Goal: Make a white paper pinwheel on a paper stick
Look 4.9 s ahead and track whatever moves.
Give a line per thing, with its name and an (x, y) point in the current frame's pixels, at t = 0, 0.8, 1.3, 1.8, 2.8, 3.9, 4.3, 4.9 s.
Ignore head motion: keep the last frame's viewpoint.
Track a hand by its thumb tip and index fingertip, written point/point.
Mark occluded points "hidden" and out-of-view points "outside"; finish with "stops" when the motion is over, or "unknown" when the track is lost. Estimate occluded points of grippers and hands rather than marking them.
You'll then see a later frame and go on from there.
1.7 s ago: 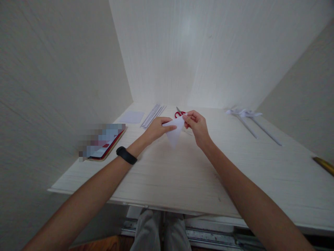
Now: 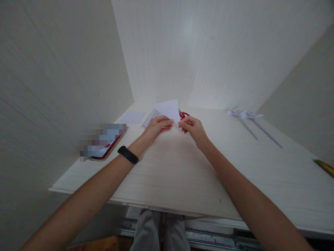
folded white paper triangle: (170, 110) (164, 111) (162, 109) (160, 107) (158, 101) (155, 104) stops
red-handled scissors: (183, 114) (183, 114) (177, 113) (191, 109) (185, 122) (194, 128) (197, 129) (189, 130)
right hand: (178, 121)/(178, 124) (184, 119)/(186, 117) (179, 114)/(182, 112) (186, 114)/(186, 114) (177, 128)/(177, 132) (182, 123)/(180, 123) (182, 124)/(180, 124) (178, 126)/(175, 130)

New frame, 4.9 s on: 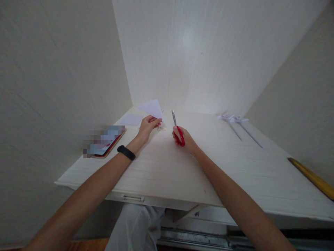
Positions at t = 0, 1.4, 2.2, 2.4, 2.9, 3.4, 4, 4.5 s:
red-handled scissors: (177, 130) (171, 131) stops
left hand: (160, 117)/(161, 115) (167, 120)/(163, 121) (166, 120)/(163, 119) (167, 120)/(164, 119) (168, 122)/(166, 123) (168, 122)/(164, 123) (168, 121)/(165, 123) (166, 119)/(166, 122)
right hand: (172, 128)/(170, 132) (169, 127)/(168, 138) (168, 127)/(166, 139) (168, 127)/(166, 138) (167, 128)/(168, 139) (167, 128)/(169, 142) stops

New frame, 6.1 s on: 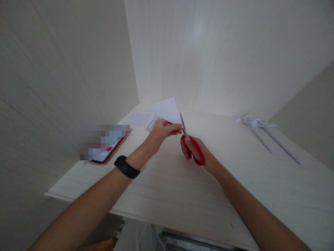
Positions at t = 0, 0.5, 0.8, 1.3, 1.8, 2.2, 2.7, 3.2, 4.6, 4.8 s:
left hand: (185, 125)/(182, 129) (181, 120)/(178, 125) (182, 121)/(179, 125) (183, 122)/(181, 125) (183, 122)/(180, 125) (183, 122)/(181, 124) (180, 119)/(176, 120) (181, 119)/(179, 122) stops

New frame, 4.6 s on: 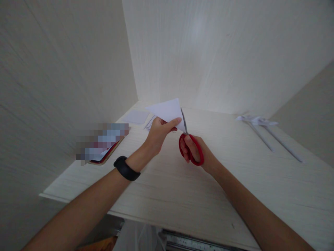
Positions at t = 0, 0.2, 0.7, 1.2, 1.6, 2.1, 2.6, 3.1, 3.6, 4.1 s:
folded white paper triangle: (170, 110) (171, 110) (177, 118) (186, 124) (189, 124) (187, 124) (186, 125) (185, 128) (185, 129) (182, 131)
red-handled scissors: (187, 137) (189, 135) (199, 131) (199, 136) (196, 140) (199, 145) stops
left hand: (182, 118)/(180, 120) (183, 119)/(180, 120) (189, 128)/(189, 126) (194, 137)/(192, 137) (196, 137)/(191, 139) (196, 137)/(193, 138) (194, 134)/(192, 133) (189, 126)/(186, 131) (184, 124)/(180, 121) (180, 121)/(176, 124)
right hand: (182, 136)/(185, 153) (184, 132)/(187, 149) (198, 137)/(201, 134) (198, 138)/(201, 135) (193, 138)/(197, 137) (203, 123)/(194, 128) (194, 128)/(196, 133) (192, 130)/(195, 135) (191, 131)/(194, 136) (189, 132)/(193, 137)

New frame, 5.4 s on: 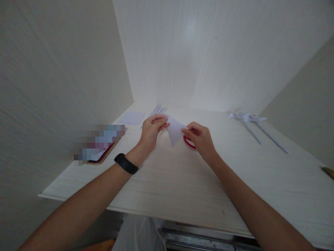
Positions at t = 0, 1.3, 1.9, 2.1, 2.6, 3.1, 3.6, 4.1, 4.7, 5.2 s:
left hand: (170, 118)/(165, 118) (166, 114)/(164, 114) (171, 116)/(171, 116) (178, 125)/(180, 127) (182, 129)/(180, 131) stops
right hand: (181, 129)/(185, 134) (180, 131)/(185, 135) (182, 128)/(183, 128) (183, 128)/(185, 124) (184, 130)/(183, 130) (186, 129)/(183, 130) (188, 129)/(186, 130) (184, 128)/(184, 128) (184, 128)/(185, 131) (185, 128)/(187, 131)

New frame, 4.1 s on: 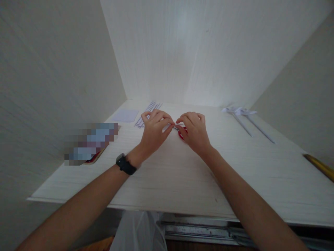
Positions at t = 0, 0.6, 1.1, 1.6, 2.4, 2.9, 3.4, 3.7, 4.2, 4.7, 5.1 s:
folded white paper triangle: (167, 127) (167, 128) (168, 127) (176, 124) (175, 122) (175, 122) (177, 120) (176, 119) (173, 121) (176, 120) (175, 125)
left hand: (175, 123)/(173, 126) (174, 124)/(174, 126) (174, 123)/(174, 125) (172, 123)/(172, 124) (167, 121)/(167, 122) (165, 119)/(165, 120) (162, 117)/(163, 119) (157, 113)/(156, 114) (161, 113)/(161, 112) (164, 116)/(163, 118) (171, 123)/(169, 125)
right hand: (177, 123)/(178, 124) (177, 124)/(178, 127) (179, 123)/(181, 126) (182, 121)/(184, 125) (187, 119)/(190, 122) (189, 118)/(190, 121) (192, 117)/(195, 120) (192, 117)/(194, 120) (188, 120)/(189, 123) (186, 119)/(188, 115) (176, 125)/(175, 122)

